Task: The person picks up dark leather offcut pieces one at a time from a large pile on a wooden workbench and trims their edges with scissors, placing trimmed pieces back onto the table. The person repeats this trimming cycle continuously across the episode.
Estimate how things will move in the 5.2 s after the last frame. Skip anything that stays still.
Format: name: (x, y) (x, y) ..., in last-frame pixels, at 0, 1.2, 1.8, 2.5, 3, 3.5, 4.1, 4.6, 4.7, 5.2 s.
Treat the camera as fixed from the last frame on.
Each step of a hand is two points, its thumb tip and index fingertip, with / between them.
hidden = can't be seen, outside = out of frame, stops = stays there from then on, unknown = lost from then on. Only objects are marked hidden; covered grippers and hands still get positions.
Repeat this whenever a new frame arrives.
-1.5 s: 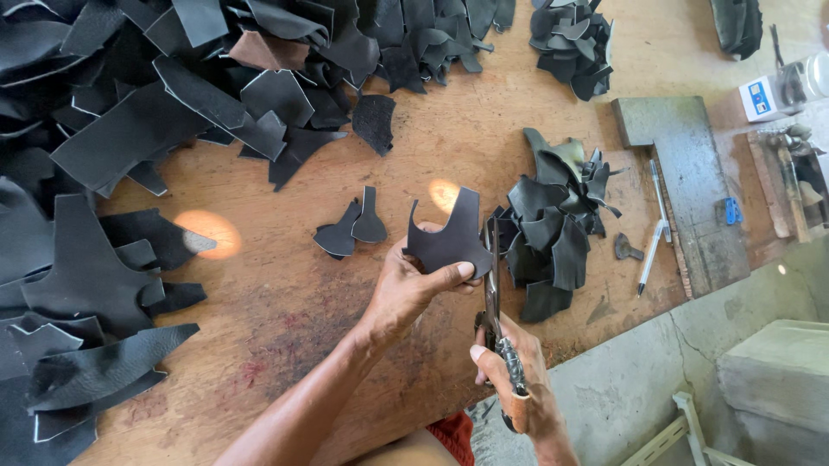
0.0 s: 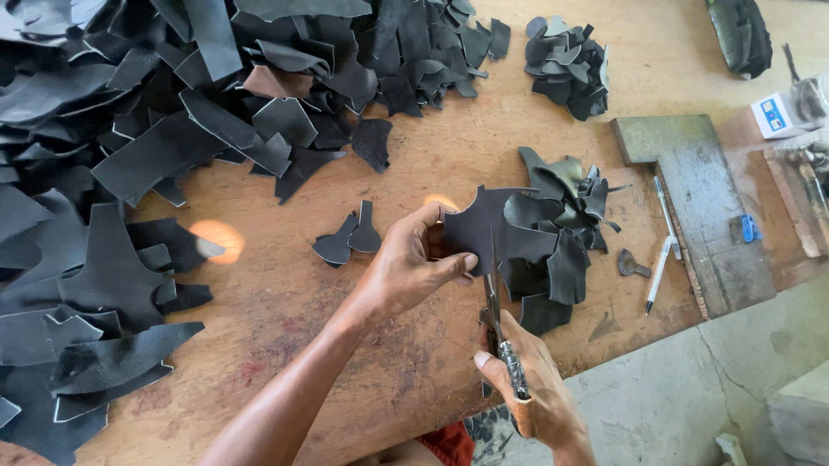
dark leather offcut piece: (492, 230) (510, 236) (512, 241) (514, 245) (524, 255) (526, 256) (528, 259) (529, 257) (529, 255) (525, 264)
large scissors with wrapped handle: (496, 326) (508, 329) (509, 334) (508, 339) (516, 329) (519, 332) (518, 339) (516, 343) (516, 342) (506, 339)
left hand: (471, 257)/(468, 231) (487, 253)/(490, 237) (491, 256)/(494, 239) (485, 243)/(489, 241) (497, 257)/(503, 251) (499, 254)/(505, 252) (499, 261)/(506, 260) (497, 269)/(509, 264) (499, 270)/(508, 268) (499, 259)/(504, 261)
right hand: (480, 354)/(485, 346) (489, 353)/(489, 356) (492, 361)/(492, 363) (490, 365)/(490, 371) (497, 348)/(491, 336) (499, 352)/(496, 348) (498, 360)/(493, 357) (490, 358)/(487, 355) (488, 357)/(486, 361) (479, 346)/(478, 350)

